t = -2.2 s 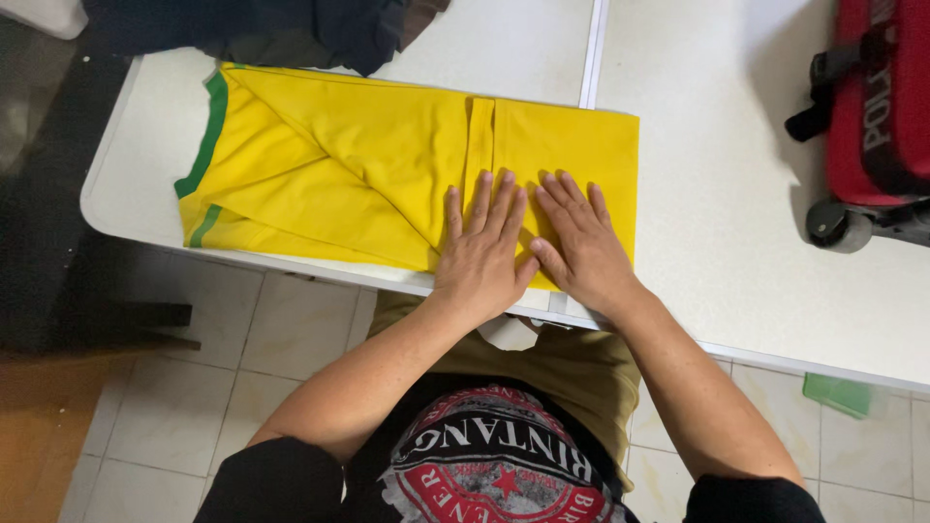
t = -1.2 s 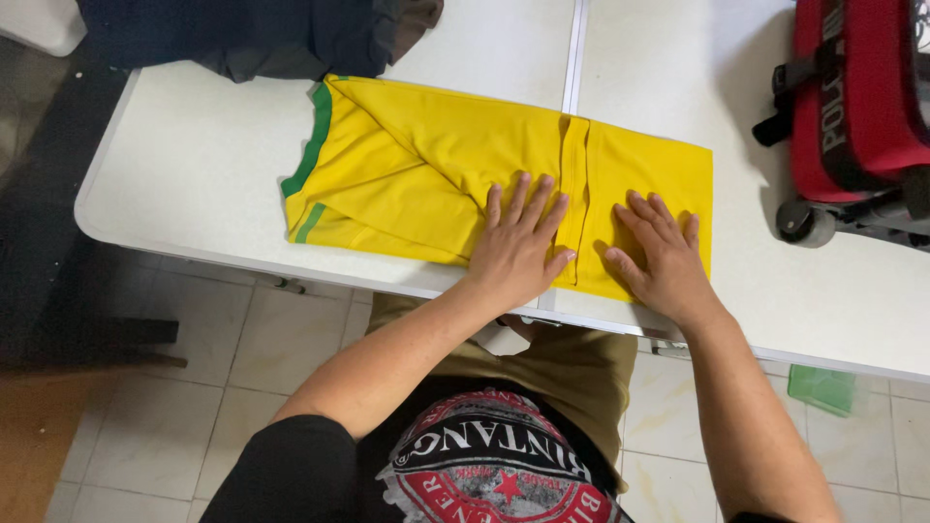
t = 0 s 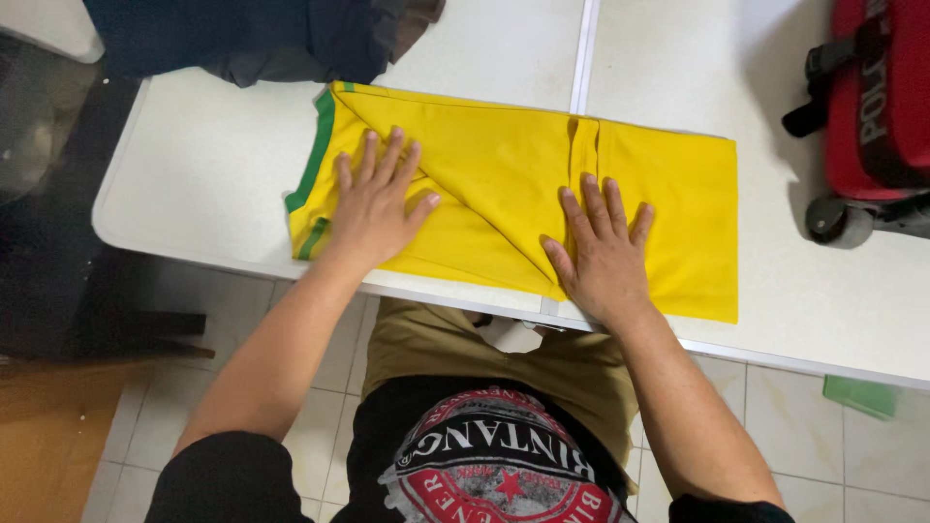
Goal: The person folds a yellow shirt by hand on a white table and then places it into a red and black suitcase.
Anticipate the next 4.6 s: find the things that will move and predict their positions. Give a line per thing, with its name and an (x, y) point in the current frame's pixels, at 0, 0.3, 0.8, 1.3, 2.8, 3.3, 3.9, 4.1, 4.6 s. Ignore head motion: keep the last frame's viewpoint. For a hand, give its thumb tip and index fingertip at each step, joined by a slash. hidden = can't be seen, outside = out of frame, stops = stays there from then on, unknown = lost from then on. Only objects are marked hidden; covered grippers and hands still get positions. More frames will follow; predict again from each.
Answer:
left hand: (435, 198)/(415, 142) (430, 183)/(419, 129) (572, 285)/(574, 224) (569, 288)/(574, 228) (613, 298)/(611, 287) (695, 341)/(690, 295) (695, 376)/(736, 300) (695, 376)/(737, 298) (685, 385)/(735, 304)
right hand: (547, 243)/(568, 191) (545, 242)/(571, 189) (620, 186)/(626, 146) (609, 129)/(626, 111) (692, 314)/(704, 286) (787, 267)/(765, 256) (776, 85)/(753, 85) (757, 162)/(707, 159) (776, 92)/(758, 83)

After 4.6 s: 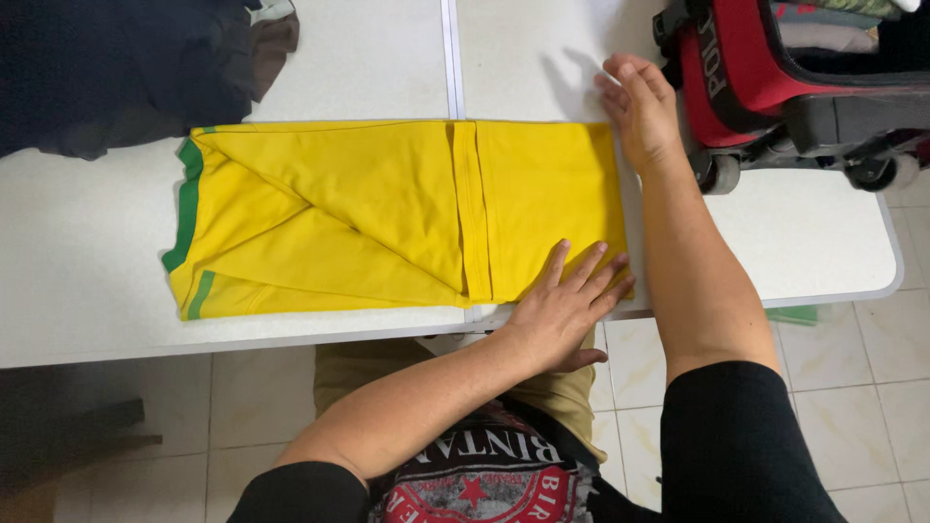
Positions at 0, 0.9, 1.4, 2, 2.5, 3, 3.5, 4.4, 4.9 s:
left hand: (602, 362)/(628, 276) (601, 324)/(591, 258) (580, 332)/(572, 256) (581, 341)/(572, 262) (523, 187)/(536, 176) (529, 172)/(536, 143) (536, 179)/(533, 143) (552, 232)/(528, 171) (544, 263)/(515, 192)
right hand: (624, 68)/(610, 62) (598, 102)/(554, 109) (547, 57)/(509, 56) (483, 75)/(457, 85) (592, 131)/(545, 132) (576, 276)/(529, 263) (603, 179)/(557, 174) (653, 83)/(651, 79) (583, 212)/(602, 178)

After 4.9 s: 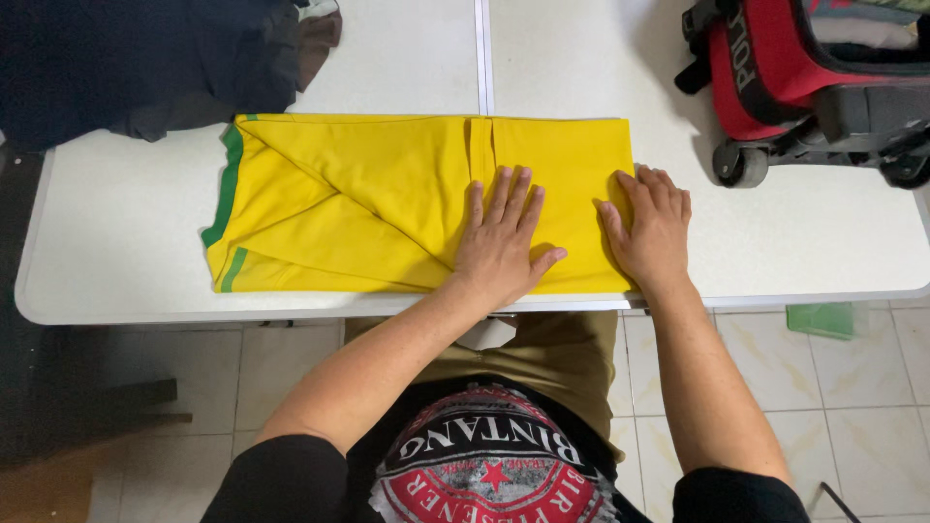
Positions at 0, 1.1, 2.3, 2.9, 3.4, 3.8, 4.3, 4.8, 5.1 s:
yellow shirt with green collar: (424, 203) (419, 200) (406, 193) (361, 189) (346, 186) (338, 200) (353, 201) (354, 208) (343, 207)
left hand: (564, 254)/(539, 185) (469, 137)/(467, 96) (462, 134)/(459, 95) (442, 133)/(465, 102) (389, 149)/(390, 110) (316, 130)/(368, 118) (360, 152)/(379, 130) (395, 197)/(368, 143) (397, 227)/(365, 179)
right hand: (604, 208)/(625, 176) (612, 203)/(649, 199) (560, 142)/(536, 121) (433, 149)/(428, 115) (384, 149)/(386, 116) (359, 175)/(365, 133) (429, 205)/(430, 178) (435, 175)/(442, 136) (434, 180)/(436, 129)

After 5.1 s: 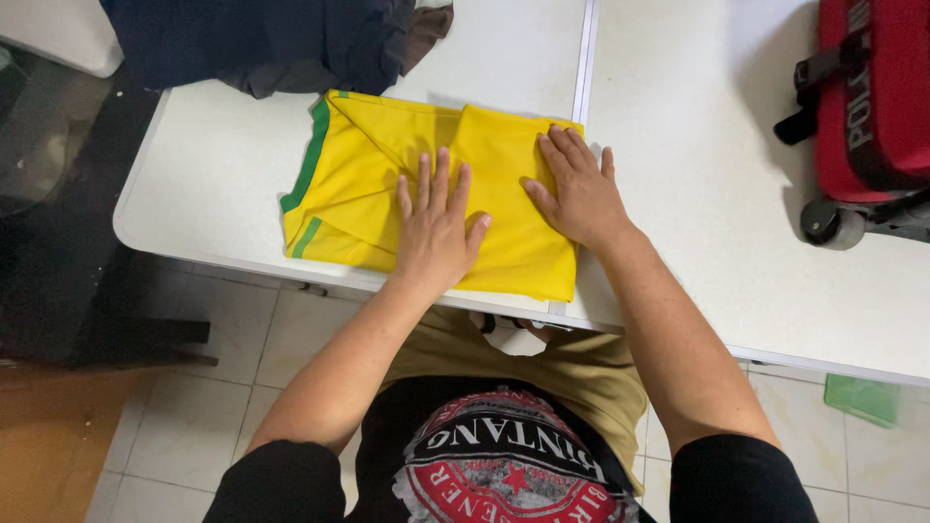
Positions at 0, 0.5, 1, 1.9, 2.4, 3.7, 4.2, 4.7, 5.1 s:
yellow shirt with green collar: (436, 195) (451, 189) (437, 184) (443, 183) (439, 180) (430, 187) (438, 181) stops
left hand: (485, 224)/(465, 171) (497, 253)/(481, 197) (491, 247)/(481, 194) (495, 190)/(473, 141) (492, 191)/(467, 142) (480, 183)/(475, 141) (463, 177)/(454, 141) (468, 171)/(456, 134) (504, 202)/(491, 149)
right hand: (529, 185)/(541, 135) (469, 112)/(490, 119) (485, 79)/(481, 70) (534, 151)/(559, 115) (488, 137)/(485, 95) (505, 197)/(512, 151) (482, 171)/(477, 132) (494, 166)/(496, 123) (511, 181)/(521, 138)

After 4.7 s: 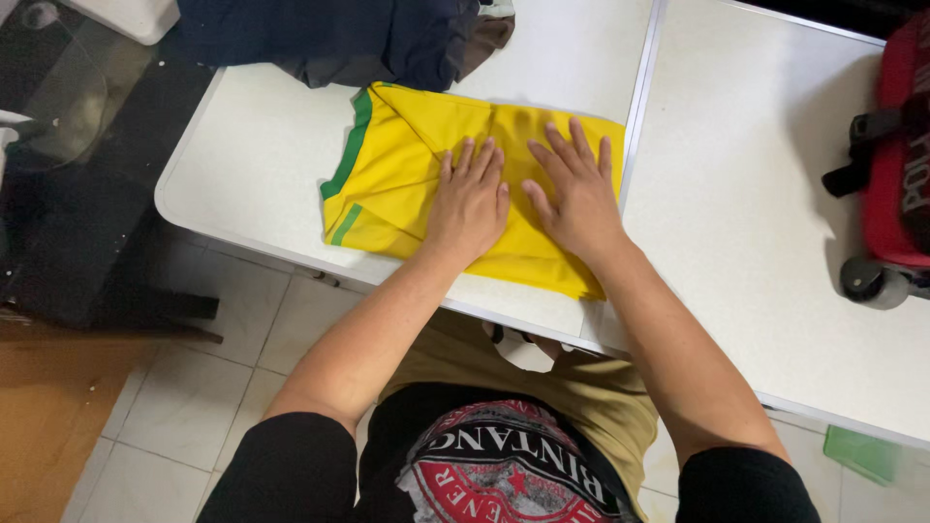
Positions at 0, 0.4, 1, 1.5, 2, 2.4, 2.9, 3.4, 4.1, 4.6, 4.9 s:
yellow shirt with green collar: (477, 187) (474, 187) (473, 194) (476, 193) (477, 195) (473, 202) (500, 226) (502, 230) stops
left hand: (504, 186)/(495, 149) (538, 220)/(530, 167) (530, 172)/(531, 134) (526, 179)/(502, 123) (557, 261)/(535, 197) (559, 265)/(536, 202) (591, 309)/(572, 238) (588, 318)/(575, 242) (594, 225)/(595, 187) (578, 222)/(574, 176) (581, 226)/(577, 177)
right hand: (531, 184)/(537, 142) (545, 199)/(558, 158) (544, 202)/(559, 161) (541, 204)/(559, 162) (618, 167)/(630, 145) (626, 178)/(631, 154) (564, 187)/(555, 168) (592, 250)/(602, 210) (569, 280)/(590, 232) (606, 267)/(635, 229) (610, 218)/(627, 184)

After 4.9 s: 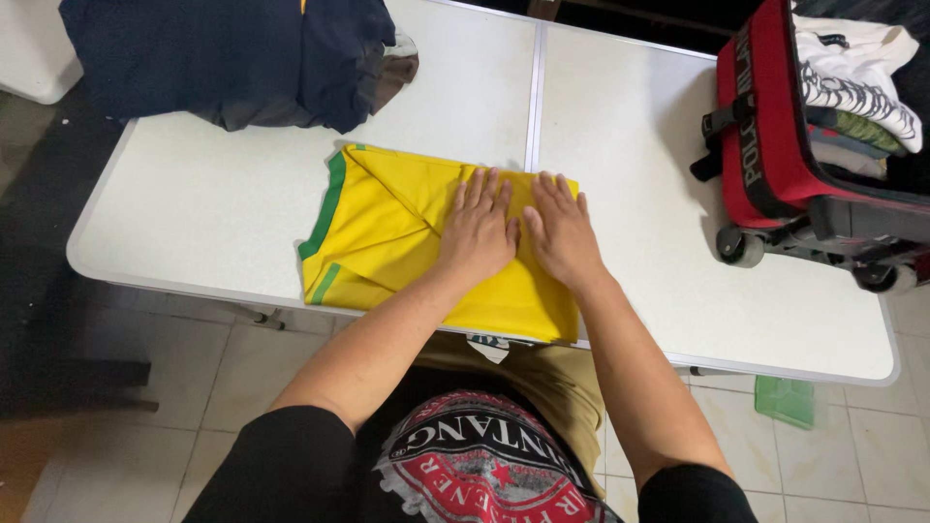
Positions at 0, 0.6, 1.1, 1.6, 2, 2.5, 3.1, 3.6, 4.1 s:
yellow shirt with green collar: (445, 241) (451, 222) (455, 209) (449, 213) (449, 218) (456, 216) (421, 208) (404, 207) (405, 202)
left hand: (512, 223)/(501, 182) (516, 202)/(503, 164) (506, 182)/(484, 142) (501, 169)/(489, 129) (486, 163)/(475, 138) (463, 160)/(470, 137) (409, 169)/(465, 153) (397, 179)/(432, 149) (407, 163)/(440, 139)
right hand: (535, 214)/(545, 184) (531, 222)/(548, 186) (534, 208)/(550, 174) (575, 219)/(586, 219) (565, 226)/(569, 236) (563, 204)/(551, 194) (480, 176)/(482, 160) (398, 219)/(405, 168) (426, 204)/(424, 158)

